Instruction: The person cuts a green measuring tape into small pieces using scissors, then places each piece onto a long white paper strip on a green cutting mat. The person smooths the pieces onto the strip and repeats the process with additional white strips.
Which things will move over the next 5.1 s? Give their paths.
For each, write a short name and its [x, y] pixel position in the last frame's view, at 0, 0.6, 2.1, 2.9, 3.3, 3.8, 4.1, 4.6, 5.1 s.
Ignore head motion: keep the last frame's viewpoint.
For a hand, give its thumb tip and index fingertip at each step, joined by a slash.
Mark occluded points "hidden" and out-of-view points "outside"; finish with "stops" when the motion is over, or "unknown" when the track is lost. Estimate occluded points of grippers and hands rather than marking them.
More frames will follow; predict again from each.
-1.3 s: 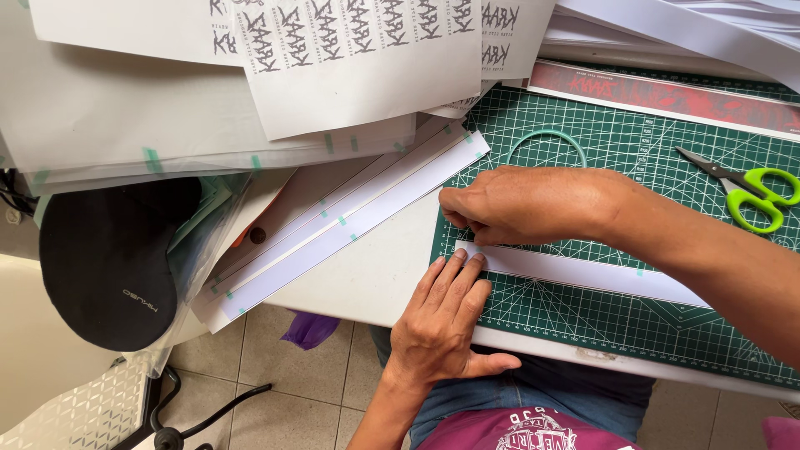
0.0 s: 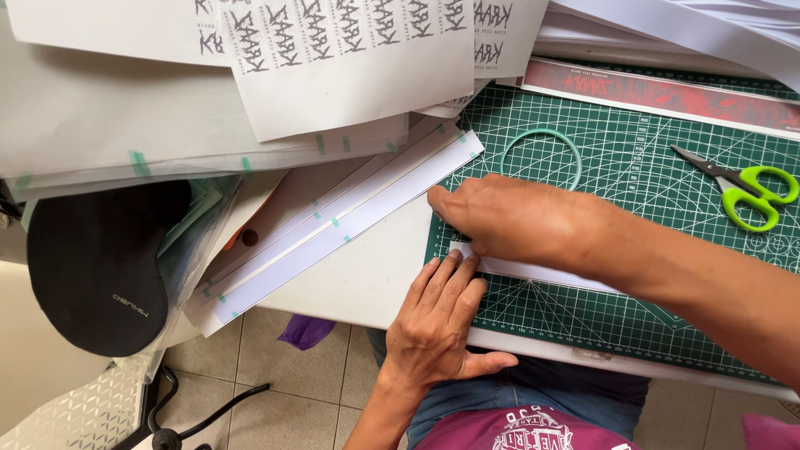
left hand: [521, 363]/[477, 280] [521, 356]/[476, 276] [524, 354]/[477, 273] [527, 353]/[479, 272] [523, 359]/[475, 277] [524, 356]/[473, 276] [524, 356]/[472, 278] [540, 371]/[490, 298] [552, 383]/[503, 316]
right hand: [473, 254]/[460, 214] [507, 268]/[482, 235] [501, 270]/[475, 245] [505, 275]/[478, 245] [505, 280]/[477, 243] [508, 282]/[482, 244] [512, 282]/[484, 244] [528, 301]/[505, 269] [559, 318]/[535, 285]

